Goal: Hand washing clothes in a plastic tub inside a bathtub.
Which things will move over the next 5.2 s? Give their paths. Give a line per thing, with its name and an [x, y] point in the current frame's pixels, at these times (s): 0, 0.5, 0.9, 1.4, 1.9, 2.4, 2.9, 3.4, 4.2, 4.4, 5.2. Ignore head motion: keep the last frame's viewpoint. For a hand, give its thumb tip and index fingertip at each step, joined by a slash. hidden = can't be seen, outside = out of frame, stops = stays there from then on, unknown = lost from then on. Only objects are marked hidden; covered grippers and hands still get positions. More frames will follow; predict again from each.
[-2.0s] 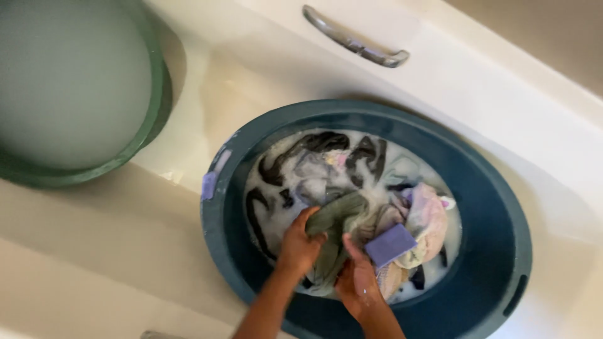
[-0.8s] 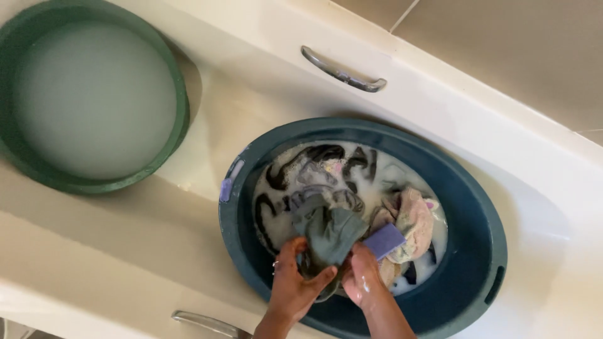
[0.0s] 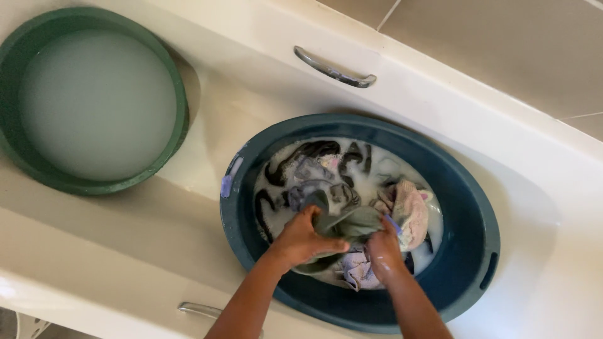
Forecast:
olive green garment: [342, 228] [323, 233] [318, 240] [328, 238] [329, 246] [320, 236] [322, 234] [333, 230] [338, 214] [330, 210] [327, 216]
left hand: [340, 242]/[332, 216] [310, 219]/[317, 216] [296, 233]/[291, 219] [325, 255]/[317, 225] [323, 240]/[322, 224] [302, 227]/[304, 212] [309, 218]/[304, 212] [332, 237]/[322, 231] [322, 229]/[315, 180] [322, 221]/[326, 212] [294, 236]/[281, 214]
right hand: [368, 231]/[366, 216] [334, 244]/[343, 221] [342, 241]/[338, 232] [347, 237]/[342, 221] [342, 243]/[347, 225] [330, 246]/[330, 226] [342, 233]/[332, 225] [348, 224]/[339, 218] [354, 208]/[340, 213] [346, 211]/[349, 199] [367, 203]/[357, 202]

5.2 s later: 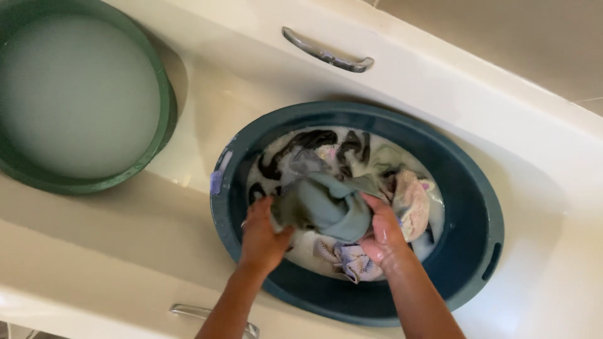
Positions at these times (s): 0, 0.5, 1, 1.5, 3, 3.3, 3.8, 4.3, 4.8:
olive green garment: [327, 204] [341, 211] [336, 217] [320, 208] [326, 233] [328, 222] [328, 189] [326, 188] [306, 175]
left hand: [293, 226]/[278, 203] [347, 241]/[352, 219] [324, 228]/[328, 204] [305, 208]/[300, 188] [315, 200]/[296, 195] [320, 213]/[308, 200] [296, 160]/[286, 150] [285, 182]/[286, 185] [301, 198]/[300, 194]
right hand: [369, 190]/[359, 189] [362, 212]/[366, 197] [345, 226]/[348, 205] [328, 225]/[341, 201] [337, 220]/[318, 221] [341, 209]/[327, 208] [365, 197]/[346, 200] [368, 186]/[376, 195] [320, 227]/[328, 185]

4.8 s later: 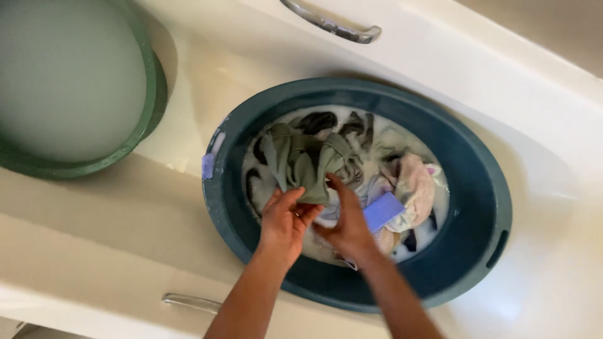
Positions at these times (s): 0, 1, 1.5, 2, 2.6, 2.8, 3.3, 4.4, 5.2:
olive green garment: [303, 165] [286, 191] [299, 175] [302, 176] [310, 179] [309, 182] [315, 197] [317, 203] [316, 205]
large purple soap bar: [382, 211] [395, 191] [341, 194] [335, 191] [356, 203] [358, 207] [386, 186] [395, 196] [395, 196]
left hand: [298, 190]/[296, 185] [375, 213]/[371, 173] [336, 196]/[316, 181] [341, 196]/[327, 186] [370, 220]/[357, 200] [362, 214]/[347, 197] [386, 190]/[364, 170] [308, 185]/[309, 179] [338, 209]/[336, 205]
right hand: [318, 220]/[327, 176] [323, 231]/[328, 226] [352, 196]/[337, 192] [341, 204]/[329, 198] [372, 218]/[357, 202] [354, 212]/[335, 204] [347, 220]/[337, 218] [335, 184]/[338, 182] [332, 217]/[328, 214]

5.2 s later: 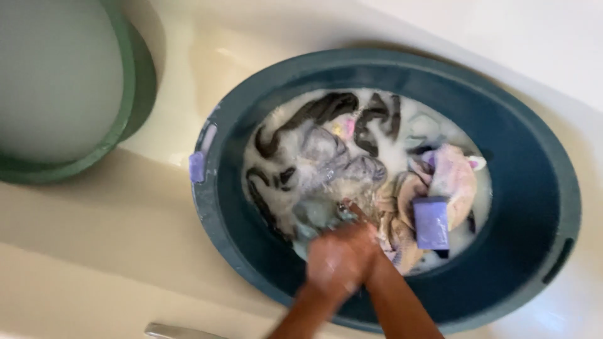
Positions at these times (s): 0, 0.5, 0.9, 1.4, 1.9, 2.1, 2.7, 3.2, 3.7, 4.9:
olive green garment: [318, 218] [323, 205] [328, 208] [320, 226] [316, 227] [326, 234] [332, 237] [332, 225] [336, 226] [305, 203]
left hand: [345, 226]/[343, 221] [313, 200]/[305, 182] [330, 199]/[315, 194] [355, 220]/[350, 216] [284, 175]/[267, 168] [314, 220]/[319, 202] [328, 211]/[329, 221] [305, 189]/[300, 180] [359, 232]/[363, 203] [354, 196]/[349, 185]
right hand: [338, 232]/[334, 227] [333, 192]/[346, 178] [350, 189]/[357, 187] [347, 208]/[335, 210] [343, 199]/[337, 205] [338, 199]/[352, 191] [341, 204]/[331, 201] [360, 204]/[363, 201] [358, 198]/[360, 189] [359, 186]/[341, 182]

